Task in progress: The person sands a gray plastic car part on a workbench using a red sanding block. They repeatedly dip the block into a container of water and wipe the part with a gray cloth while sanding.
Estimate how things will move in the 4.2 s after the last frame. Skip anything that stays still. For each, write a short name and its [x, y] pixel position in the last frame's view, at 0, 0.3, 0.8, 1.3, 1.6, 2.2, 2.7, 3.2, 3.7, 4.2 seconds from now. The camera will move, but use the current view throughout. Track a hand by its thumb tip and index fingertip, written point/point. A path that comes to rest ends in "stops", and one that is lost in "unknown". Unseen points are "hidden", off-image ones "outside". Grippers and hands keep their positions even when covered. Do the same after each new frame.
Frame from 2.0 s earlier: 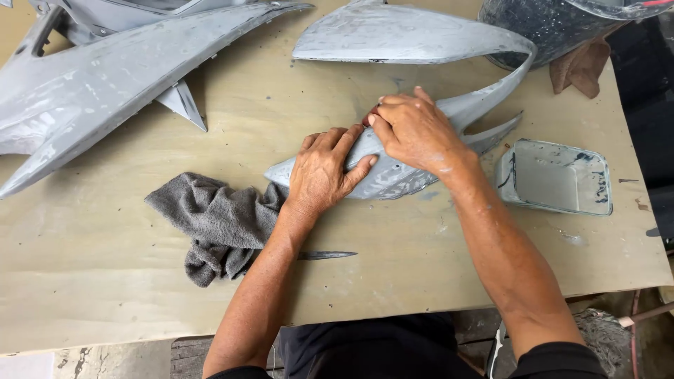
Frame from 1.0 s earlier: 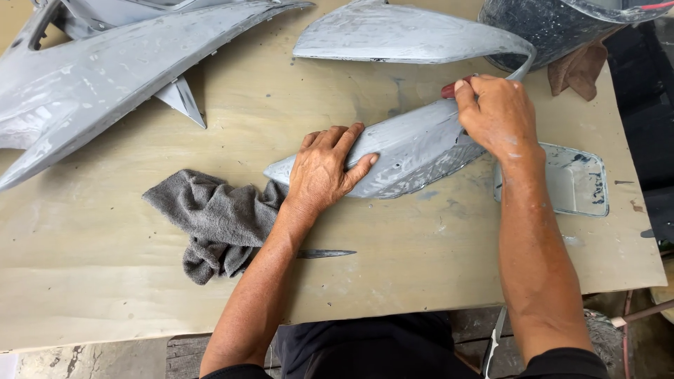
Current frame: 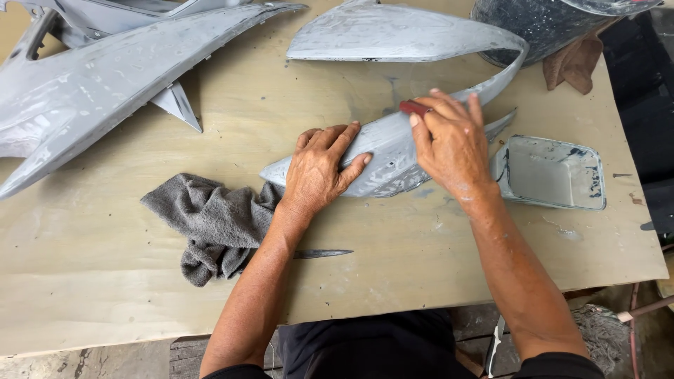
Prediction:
red sanding block: [415, 108] [406, 121] [386, 139] [392, 141] [400, 138] [399, 145] [428, 128] [417, 136] [432, 124] [424, 128]
U-shaped gray plastic fairing: [423, 133] [425, 132] [422, 131] [422, 132] [423, 132] [426, 129] [437, 126] [440, 127] [437, 126] [434, 129]
right hand: [415, 117]/[414, 118] [405, 130]/[403, 128] [383, 150]/[380, 141] [391, 150]/[388, 140] [399, 147]/[395, 137] [400, 153]/[396, 138] [426, 136]/[423, 119] [417, 143]/[413, 128] [428, 135]/[425, 118] [421, 136]/[419, 120]

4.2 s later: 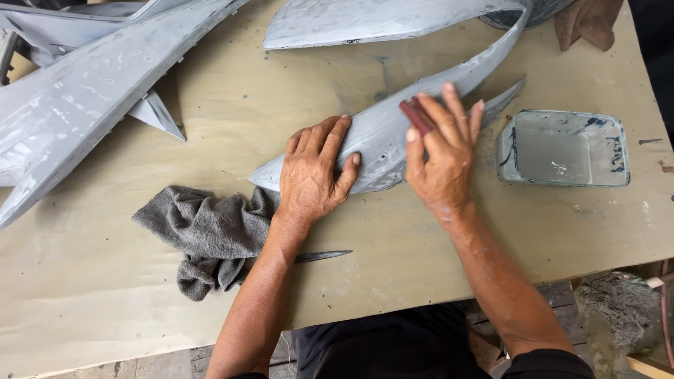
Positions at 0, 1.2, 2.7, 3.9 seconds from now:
red sanding block: [417, 116] [404, 106] [370, 119] [381, 113]
U-shaped gray plastic fairing: [427, 118] [416, 121] stops
left hand: [357, 156]/[348, 116] [357, 157]/[348, 117] [355, 158]/[337, 115] [354, 158]/[334, 112]
right hand: [414, 126]/[411, 107] [402, 113]/[401, 110] [367, 128]/[367, 121] [379, 125]/[379, 116]

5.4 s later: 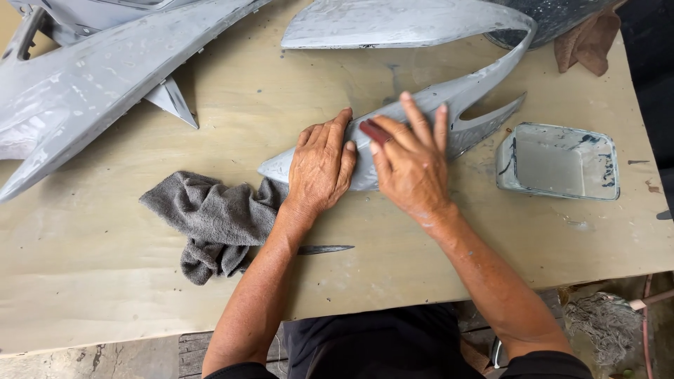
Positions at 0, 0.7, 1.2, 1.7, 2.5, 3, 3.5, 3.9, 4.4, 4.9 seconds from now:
red sanding block: [375, 133] [385, 127] [371, 135] [371, 139] [366, 141] [361, 143] [374, 135] [361, 142] [357, 142] [361, 136]
left hand: [351, 144]/[349, 110] [343, 137]/[345, 108] [332, 133]/[339, 105] [334, 132]/[338, 107] [336, 136]/[340, 113] [336, 136]/[338, 112] [335, 138]/[337, 110] [327, 137]/[331, 109] [304, 131]/[302, 108] [302, 130]/[308, 117]
right hand: [375, 138]/[375, 131] [383, 135]/[382, 126] [370, 143]/[370, 134] [368, 147]/[366, 137] [366, 148]/[364, 139] [362, 148]/[361, 143] [373, 140]/[372, 132] [362, 149]/[360, 141] [357, 149]/[357, 142] [361, 141]/[361, 134]

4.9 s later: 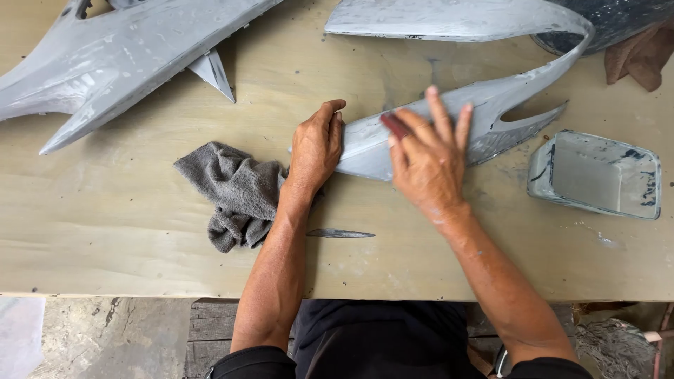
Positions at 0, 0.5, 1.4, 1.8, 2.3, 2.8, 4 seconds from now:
red sanding block: [395, 126] [416, 113] [400, 116] [399, 112] [403, 102] [378, 113] [402, 106]
left hand: [337, 116]/[344, 103] [336, 113]/[345, 98] [326, 119]/[342, 101] stops
right hand: [395, 131]/[395, 124] [414, 121]/[414, 116] [400, 124]/[400, 121] [396, 123]/[400, 119] [402, 113]/[404, 111] [380, 124]/[377, 113] [400, 117]/[402, 108]

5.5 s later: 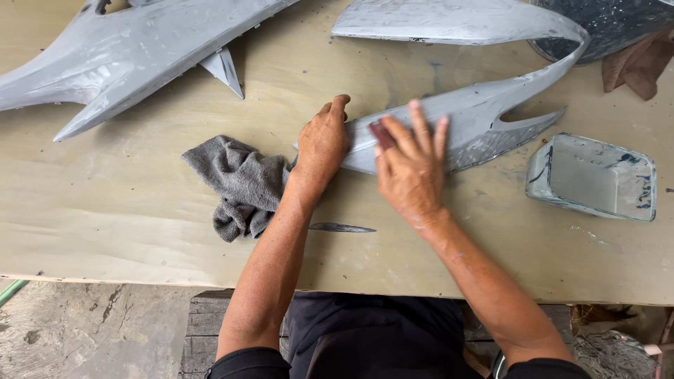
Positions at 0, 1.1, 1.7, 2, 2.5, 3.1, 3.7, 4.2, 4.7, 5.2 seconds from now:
red sanding block: [381, 134] [404, 112] [377, 124] [410, 106] [401, 111] [391, 123] [496, 100] [505, 108] [504, 95] [505, 90]
left hand: [331, 124]/[344, 101] [329, 125]/[342, 103] [330, 125]/[343, 102] [329, 124]/[344, 102] [330, 123]/[343, 102] [330, 122]/[341, 102] [462, 81]/[458, 63] [467, 93]/[455, 76] [464, 114]/[460, 77] [473, 111]/[457, 77]
right hand: [379, 143]/[379, 136] [403, 120]/[406, 119] [377, 136]/[378, 130] [407, 116]/[412, 122] [400, 120]/[402, 115] [391, 130]/[391, 126] [490, 112]/[490, 104] [497, 121]/[497, 107] [498, 108]/[497, 95] [500, 102]/[496, 98]

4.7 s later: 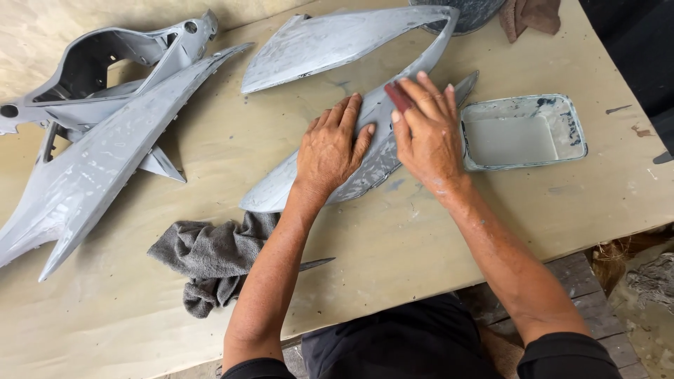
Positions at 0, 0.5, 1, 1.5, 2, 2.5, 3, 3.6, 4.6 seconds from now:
red sanding block: [398, 97] [401, 90] [373, 104] [380, 91] [427, 70] [500, 144] [516, 146] [528, 130] [329, 123]
U-shaped gray plastic fairing: [382, 121] [381, 122] [378, 121] [380, 125] [381, 125] [359, 133] [359, 133] [359, 133] [388, 118]
left hand: [370, 127]/[355, 95] [372, 124]/[350, 98] [368, 131]/[336, 90] [368, 132]/[336, 92] [374, 125]/[347, 97] [437, 151]/[443, 130] [492, 162]/[492, 153] [501, 136]/[501, 143] [271, 171]/[277, 162]
right hand: [397, 111]/[394, 98] [400, 103]/[398, 99] [377, 117]/[375, 112] [382, 101]/[385, 97] [425, 84]/[421, 76] [496, 153]/[502, 152] [521, 155]/[531, 153] [530, 141]/[538, 145] [327, 136]/[333, 128]

